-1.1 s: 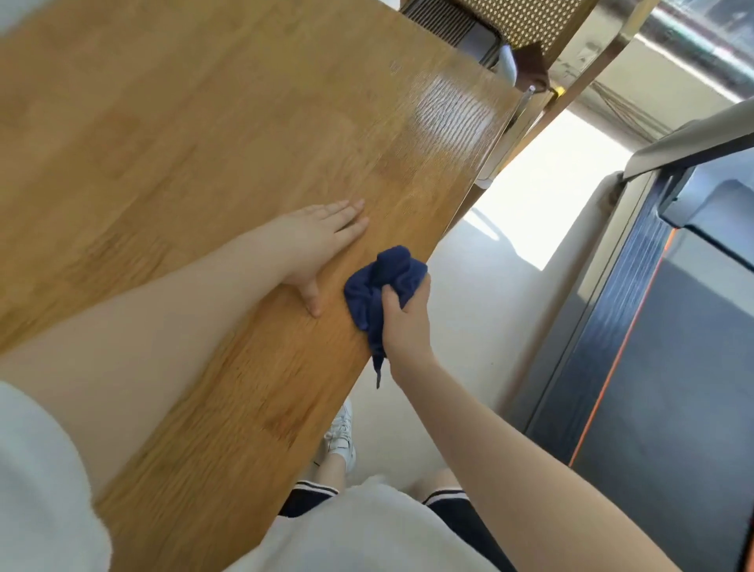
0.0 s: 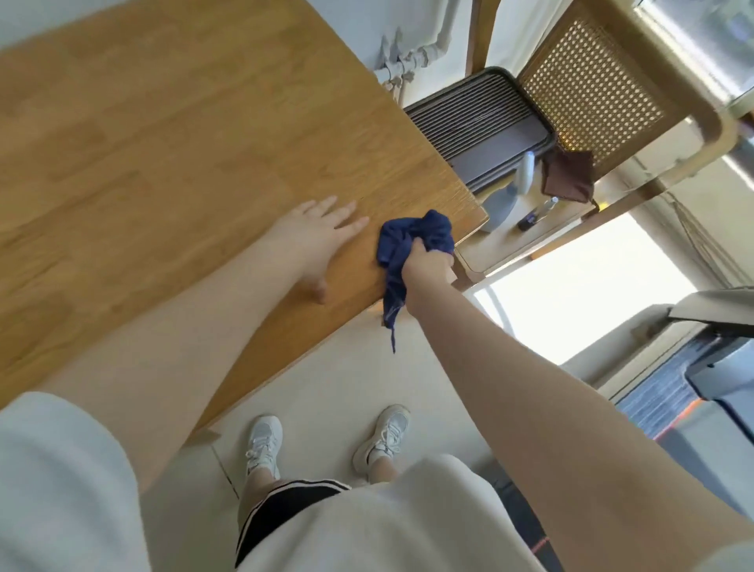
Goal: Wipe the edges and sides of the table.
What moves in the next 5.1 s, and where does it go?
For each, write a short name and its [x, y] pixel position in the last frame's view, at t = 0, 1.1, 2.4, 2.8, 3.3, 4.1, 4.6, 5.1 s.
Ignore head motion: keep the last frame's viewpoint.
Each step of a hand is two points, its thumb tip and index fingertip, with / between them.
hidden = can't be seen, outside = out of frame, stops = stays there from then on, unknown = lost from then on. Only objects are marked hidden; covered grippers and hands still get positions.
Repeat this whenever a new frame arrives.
blue rag: [406, 245] [425, 164] [393, 141] [394, 137] [363, 99] [306, 29] outside outside
left hand: [326, 300]/[365, 208] [417, 197]/[396, 115] [419, 194]/[354, 113] [415, 176]/[357, 113] [334, 49]/[331, 58] [317, 77]/outside stops
right hand: [417, 238]/[417, 251] [420, 152]/[415, 150] [396, 130]/[386, 95] [393, 128]/[383, 92] [366, 90]/[358, 60] [309, 17]/outside outside outside

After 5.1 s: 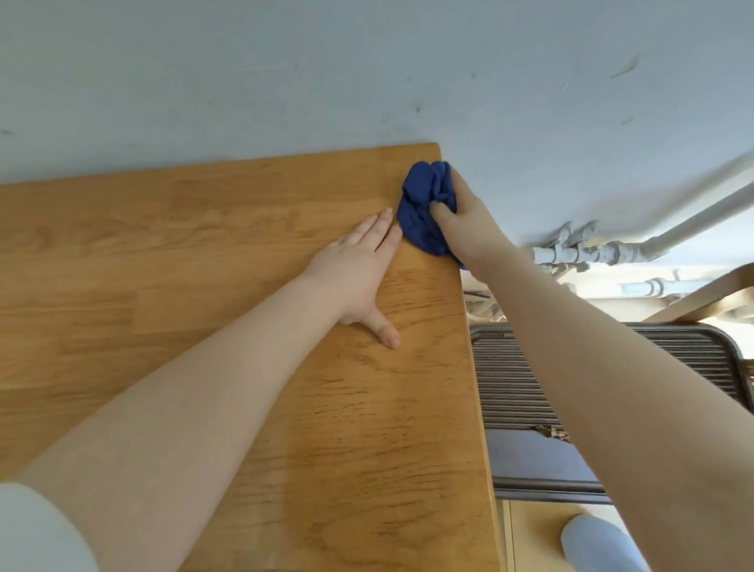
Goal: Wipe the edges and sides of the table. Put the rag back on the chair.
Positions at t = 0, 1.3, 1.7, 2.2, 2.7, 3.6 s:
blue rag: [424, 206] hidden hidden outside outside outside

